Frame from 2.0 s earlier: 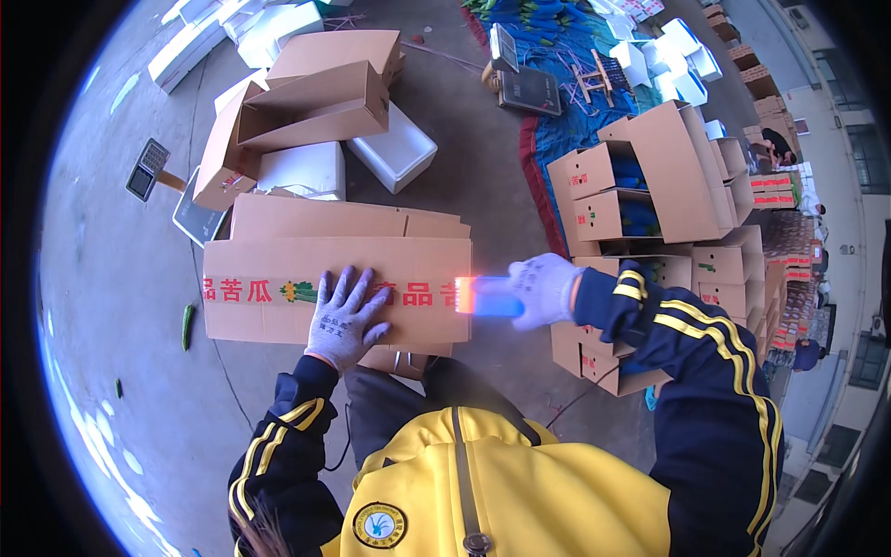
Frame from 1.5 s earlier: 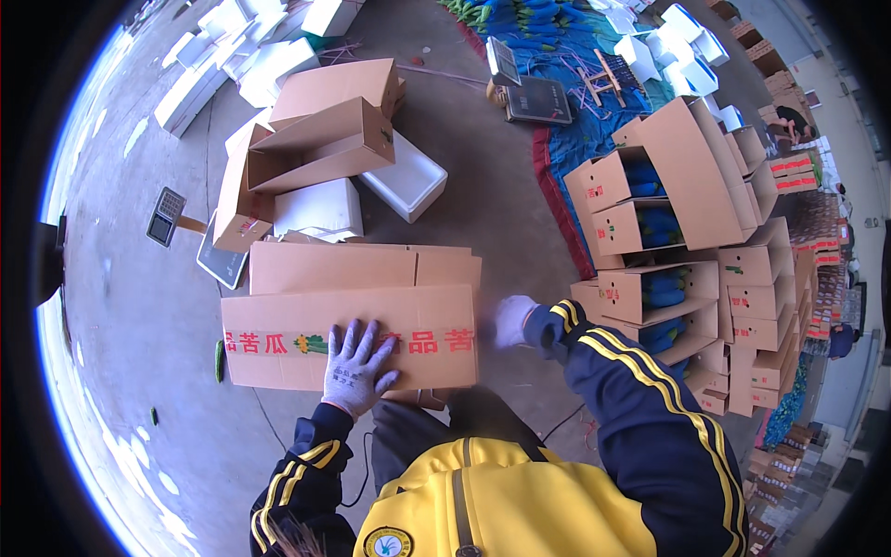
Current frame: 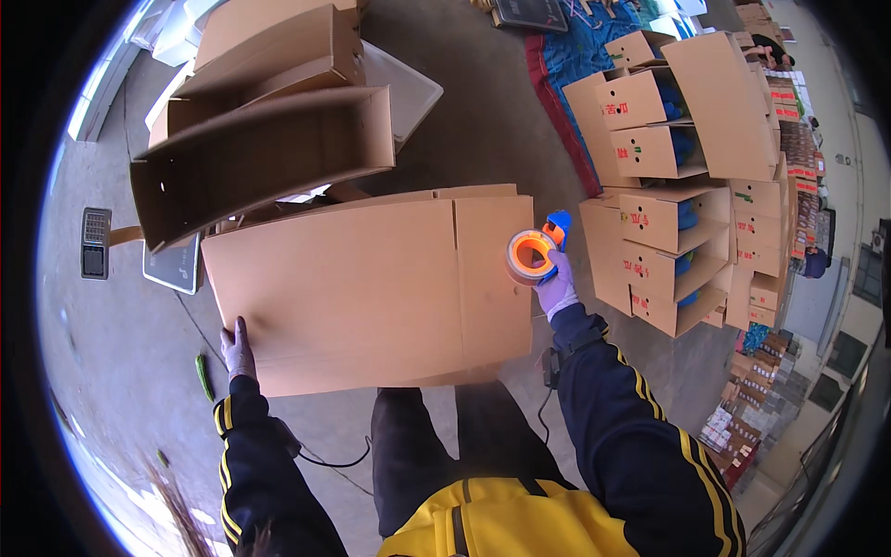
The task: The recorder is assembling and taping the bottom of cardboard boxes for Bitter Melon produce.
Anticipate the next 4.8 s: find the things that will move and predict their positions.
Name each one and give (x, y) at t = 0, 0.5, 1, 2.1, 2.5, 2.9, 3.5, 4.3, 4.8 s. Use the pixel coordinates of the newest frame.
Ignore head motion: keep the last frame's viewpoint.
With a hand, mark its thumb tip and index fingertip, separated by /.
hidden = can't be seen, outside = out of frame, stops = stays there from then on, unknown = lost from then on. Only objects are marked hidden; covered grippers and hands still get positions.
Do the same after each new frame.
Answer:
blue and orange tape dispenser: (537, 251) (567, 264) (384, 415) (457, 478) (540, 485) (475, 397) (505, 447) (508, 422) (442, 394)
brown cardboard produce box: (373, 292) (365, 307) (393, 347) (350, 380) (383, 352) (419, 386) (373, 350) (376, 367) (355, 368)
left hand: (240, 317)/(230, 320) (187, 373)/(196, 362) (159, 377)/(162, 352) (164, 382)/(172, 377) (253, 402)/(185, 343) (241, 424)/(190, 345) (318, 406)/(288, 373) (362, 394)/(331, 334) (330, 431)/(339, 374)
right hand: (556, 252)/(548, 245) (578, 279)/(580, 251) (435, 432)/(368, 375) (507, 478)/(452, 455) (576, 487)/(553, 451) (517, 410)/(490, 363) (532, 455)/(519, 413) (534, 437)/(512, 405) (486, 406)/(433, 362)

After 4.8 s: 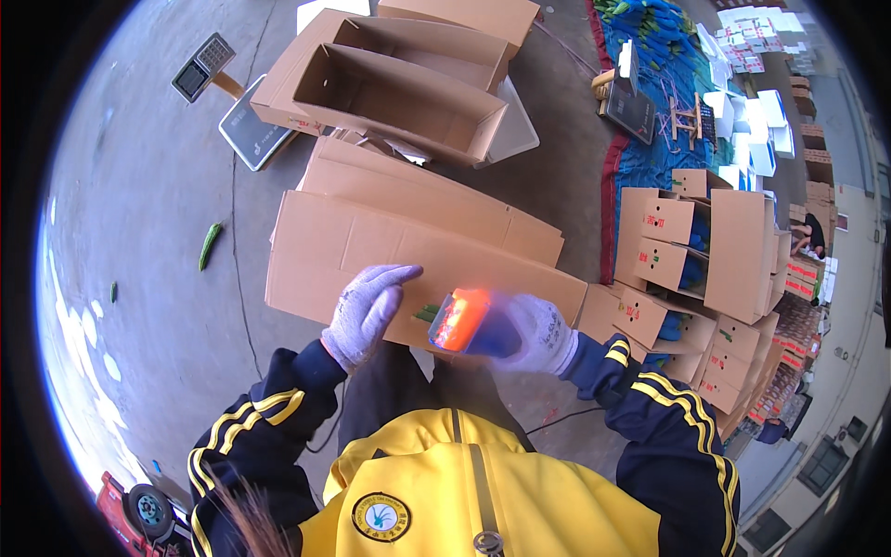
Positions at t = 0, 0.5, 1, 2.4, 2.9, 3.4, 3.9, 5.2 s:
blue and orange tape dispenser: (471, 323) (385, 298) (292, 301) (597, 339) (597, 298) (595, 255) (570, 258) (424, 327)
brown cardboard produce box: (418, 278) (418, 278) (391, 275) (411, 277) (407, 283) (414, 223) outside outside
brown cardboard produce box: (432, 199) (432, 199) (432, 199) (432, 199) (432, 199) (432, 199) (432, 199) (422, 284)
left hand: (401, 294)/(413, 271) (280, 242)/(291, 252) (284, 261)/(278, 249) (480, 298)/(476, 256) (475, 301)/(473, 256) (250, 184)/(258, 192) (285, 216)/(285, 217) (227, 194)/(241, 181)
right hand: (490, 352)/(484, 293) (420, 338)/(390, 282) (314, 330)/(296, 277) (615, 366)/(603, 329) (524, 329)/(523, 321) (579, 257)/(597, 234) (581, 259)/(589, 242) (441, 360)/(439, 296)

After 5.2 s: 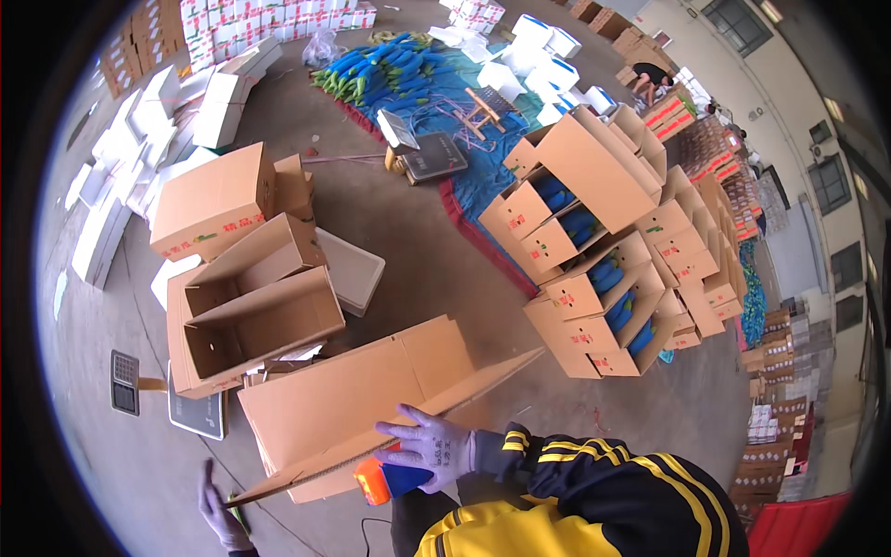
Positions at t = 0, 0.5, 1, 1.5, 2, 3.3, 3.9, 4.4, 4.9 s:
blue and orange tape dispenser: (387, 478) (399, 492) (436, 470) (472, 475) (402, 430) (450, 462) (399, 461) (397, 457) (322, 501)
brown cardboard produce box: (383, 439) (402, 431) (373, 413) (349, 446) (367, 466) (368, 451) (359, 447) stops
left hand: (209, 482)/(210, 467) (266, 488)/(265, 468) (263, 483)/(238, 468) (288, 498)/(243, 476) (311, 532)/(264, 494) (367, 479)/(339, 449) (348, 473)/(382, 460) (342, 466)/(377, 460) (256, 506)/(264, 506)
right hand: (421, 487)/(374, 453) (430, 496)/(379, 473) (466, 475)/(426, 442) (504, 477)/(474, 447) (438, 430)/(403, 404) (475, 467)/(429, 443) (432, 462)/(380, 448) (432, 464)/(388, 449) (352, 509)/(313, 489)

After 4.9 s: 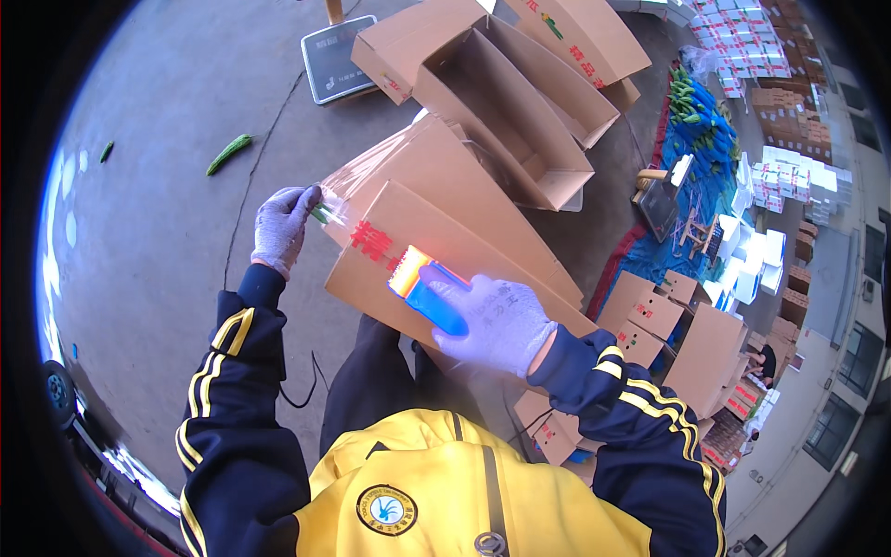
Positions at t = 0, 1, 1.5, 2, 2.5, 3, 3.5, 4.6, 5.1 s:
blue and orange tape dispenser: (427, 290) (567, 362) (586, 373) (540, 341) (563, 357) (623, 276) (586, 327) (528, 337) (564, 350)
brown cardboard produce box: (459, 285) (484, 300) (498, 312) (547, 326) (567, 332) (572, 224) (642, 102) (652, 88) (652, 88)
brown cardboard produce box: (473, 195) (473, 195) (473, 195) (473, 195) (473, 195) (473, 195) (473, 195) (417, 253) (507, 254)
left hand: (318, 191)/(317, 198) (367, 207)/(342, 190) (508, 326)/(520, 292) (493, 319)/(506, 283) (465, 254)/(475, 206) (312, 95)/(295, 73) (390, 129)/(403, 114) (263, 168)/(252, 146) (345, 186)/(341, 156)
right hand: (445, 331)/(437, 272) (572, 388)/(560, 345) (592, 398)/(583, 366) (549, 360)/(540, 334) (561, 358)/(568, 342) (610, 278)/(633, 273) (580, 328)/(600, 331) (535, 343)/(535, 332) (553, 373)/(594, 332)

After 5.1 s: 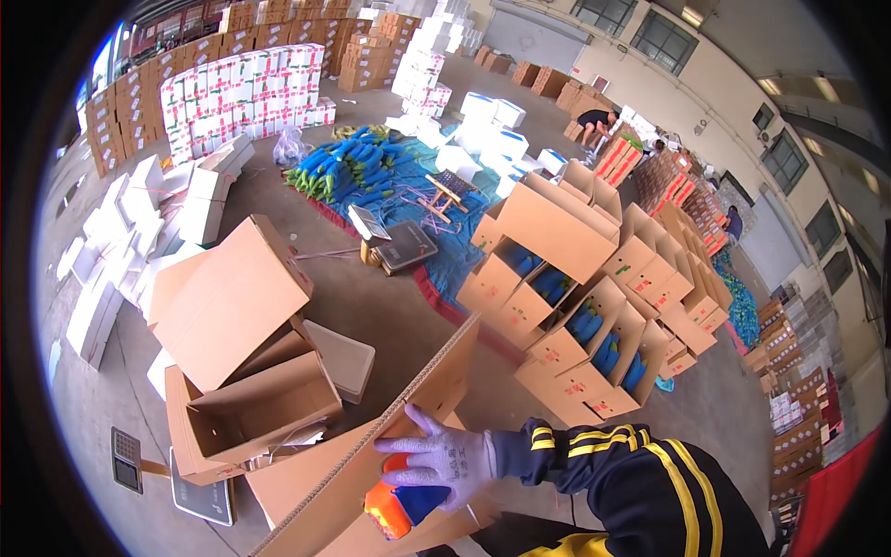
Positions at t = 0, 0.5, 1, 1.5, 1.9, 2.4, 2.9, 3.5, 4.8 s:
blue and orange tape dispenser: (404, 501) (385, 543) (404, 552) (420, 556) (467, 531) (527, 434) (429, 468) (464, 495) (425, 497)
brown cardboard produce box: (376, 453) (404, 491) (446, 481) (421, 497) (372, 507) (382, 487) (384, 504) (385, 503) (367, 518)
left hand: (281, 554)/(260, 545) outside/(276, 550) (280, 541)/(278, 529) (287, 544)/(262, 522) (315, 554)/(271, 537) (308, 554)/(249, 525) outside/(312, 549) (368, 547)/(344, 531) (355, 523)/(372, 503)
right hand: (437, 503)/(386, 479) (421, 548)/(366, 523) outside/(385, 542) outside/(394, 555) (495, 531)/(453, 518) (537, 448)/(525, 413) (454, 471)/(422, 447) (482, 503)/(453, 477) (454, 496)/(406, 477)

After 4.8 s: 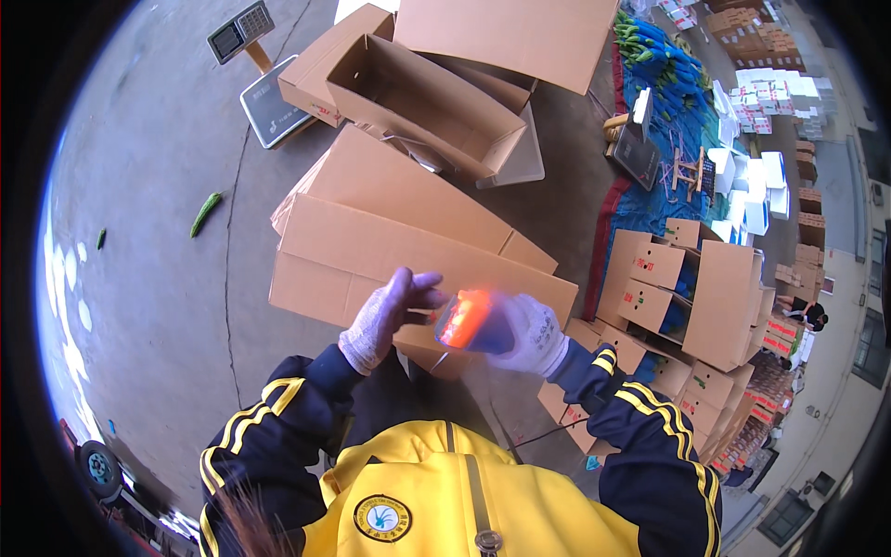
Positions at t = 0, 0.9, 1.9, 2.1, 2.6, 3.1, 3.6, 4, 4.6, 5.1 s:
blue and orange tape dispenser: (473, 322) (329, 277) (536, 330) (568, 333) (534, 322) (545, 322) (602, 239) (541, 329) (531, 295) (570, 338)
brown cardboard produce box: (418, 278) (417, 277) (445, 295) (450, 288) (456, 295) (439, 289) (478, 89) (461, 87) (480, 96) (480, 96)
flattened brown cardboard box: (425, 195) (425, 195) (425, 195) (425, 195) (425, 195) (425, 195) (425, 195) (425, 195) (387, 255) (413, 296)
left hand: (407, 271)/(434, 273) (312, 241)/(301, 233) (469, 305)/(474, 265) (489, 331)/(500, 299) (472, 334)/(483, 300) (301, 227)/(258, 198) (285, 99)/(260, 94) (441, 135)/(433, 137) (300, 180)/(277, 180) (253, 236)/(260, 237)
right hand: (488, 347)/(490, 293) (349, 312)/(330, 268) (554, 360)/(534, 321) (587, 363)/(566, 324) (542, 337)/(546, 324) (542, 322)/(558, 301) (598, 239)/(635, 225) (538, 332)/(573, 321) (547, 308)/(544, 300) (575, 347)/(572, 341)

